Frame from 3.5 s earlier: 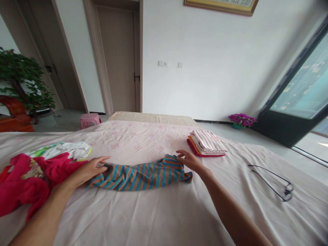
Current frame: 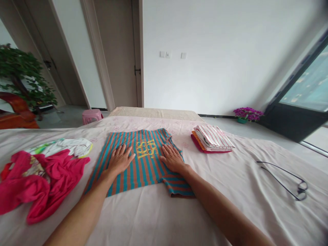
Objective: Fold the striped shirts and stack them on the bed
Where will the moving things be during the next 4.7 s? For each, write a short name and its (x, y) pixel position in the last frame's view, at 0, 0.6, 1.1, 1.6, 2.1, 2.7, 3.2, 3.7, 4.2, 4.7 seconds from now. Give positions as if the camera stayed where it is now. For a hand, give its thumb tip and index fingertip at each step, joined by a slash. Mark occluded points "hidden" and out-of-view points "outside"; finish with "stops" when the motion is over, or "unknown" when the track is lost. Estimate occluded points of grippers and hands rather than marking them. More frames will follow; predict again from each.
left hand: (133, 155)/(131, 147) (116, 154)/(113, 148) (115, 154)/(113, 148) (115, 153)/(113, 148) (115, 153)/(113, 148) (113, 154)/(111, 148) (113, 158)/(111, 151) (98, 174)/(101, 167) (85, 194)/(81, 197) (81, 191)/(80, 190)
right hand: (161, 157)/(162, 147) (173, 134)/(172, 134) (158, 144)/(154, 144) (147, 148)/(148, 143) unknown

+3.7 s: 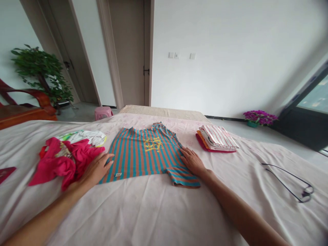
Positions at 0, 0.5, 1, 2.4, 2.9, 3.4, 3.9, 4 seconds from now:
teal and orange striped T-shirt: (144, 151) (144, 151) (143, 152) (144, 152) (146, 155) (153, 109) (152, 148) (152, 150)
left hand: (112, 161)/(114, 156) (102, 176)/(99, 178) (101, 172)/(100, 172) (86, 161)/(86, 160) (103, 132)/(104, 130) (109, 105)/(108, 102) (113, 166)/(116, 168) (110, 169)/(114, 172)
right hand: (182, 157)/(180, 150) (182, 157)/(180, 150) (184, 158)/(181, 154) (196, 154)/(194, 156) (190, 139)/(190, 141) (204, 111)/(199, 110) (201, 168)/(196, 171) (204, 172)/(198, 174)

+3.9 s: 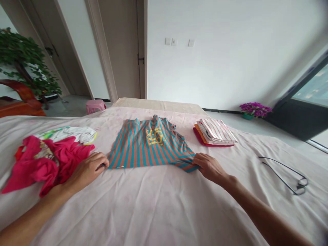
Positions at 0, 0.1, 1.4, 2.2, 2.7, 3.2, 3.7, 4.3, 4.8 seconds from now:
left hand: (102, 166)/(106, 168) (100, 170)/(105, 172) (142, 159)/(144, 148) (123, 129)/(124, 127) (120, 130)/(119, 126) (135, 152)/(136, 143) (161, 172)/(167, 172) (170, 172)/(174, 172) (131, 170)/(138, 169)
right hand: (199, 165)/(194, 167) (201, 168)/(196, 171) (163, 155)/(158, 151) (176, 127)/(174, 125) (175, 127)/(174, 126) (190, 148)/(191, 141) (197, 167)/(194, 158) (200, 172)/(193, 169) (186, 141)/(188, 141)

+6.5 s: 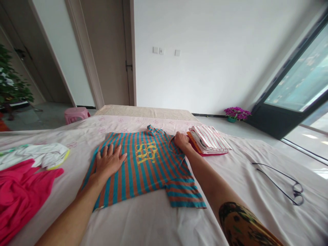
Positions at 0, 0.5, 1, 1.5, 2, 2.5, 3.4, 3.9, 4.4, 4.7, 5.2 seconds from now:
left hand: (125, 154)/(120, 145) (125, 154)/(120, 146) (125, 154)/(120, 146) (124, 154)/(120, 146) (123, 153)/(120, 146) (123, 154)/(120, 147) (115, 134)/(112, 134) (105, 132)/(101, 128) (120, 138)/(116, 134) (127, 144)/(124, 138) (133, 162)/(134, 151)
right hand: (177, 136)/(177, 136) (164, 144)/(167, 138) (161, 128)/(161, 124) (161, 138)/(157, 135) (152, 144)/(151, 143) (157, 136)/(157, 131) (159, 140)/(162, 135) (159, 140)/(162, 135) (161, 140)/(164, 135) (162, 139)/(164, 133) (151, 157)/(153, 147)

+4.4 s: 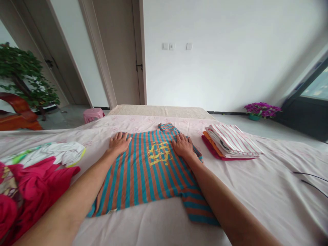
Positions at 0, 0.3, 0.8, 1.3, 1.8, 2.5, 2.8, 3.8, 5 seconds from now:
teal and orange striped T-shirt: (149, 164) (149, 164) (149, 164) (149, 164) (149, 164) (150, 173) (147, 173) (147, 173) (149, 172)
left hand: (131, 138)/(127, 134) (138, 144)/(135, 138) (145, 164)/(146, 152) (127, 173)/(127, 161) (136, 202)/(140, 182) (195, 225)/(196, 226) outside/(200, 237) (75, 236)/(85, 237) outside/(217, 239)
right hand: (174, 140)/(176, 135) (174, 139)/(177, 133) (163, 159)/(165, 148) (195, 161)/(197, 149) (214, 182)/(207, 171) (247, 233)/(232, 229) (237, 218)/(224, 222) (183, 211)/(180, 215) (212, 163)/(211, 164)

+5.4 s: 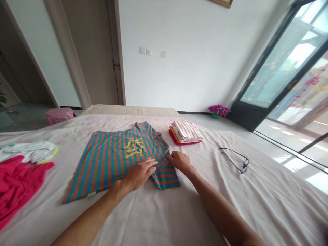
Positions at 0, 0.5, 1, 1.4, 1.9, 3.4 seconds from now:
left hand: (155, 168)/(159, 164) (165, 185)/(170, 172) (160, 190)/(165, 182) (156, 186)/(160, 186) (168, 177)/(170, 172) (78, 189)/(83, 188)
right hand: (169, 155)/(172, 160) (171, 150)/(171, 146) (176, 168)/(173, 168) (181, 177)/(181, 180) (171, 159)/(168, 158) (173, 163)/(169, 162)

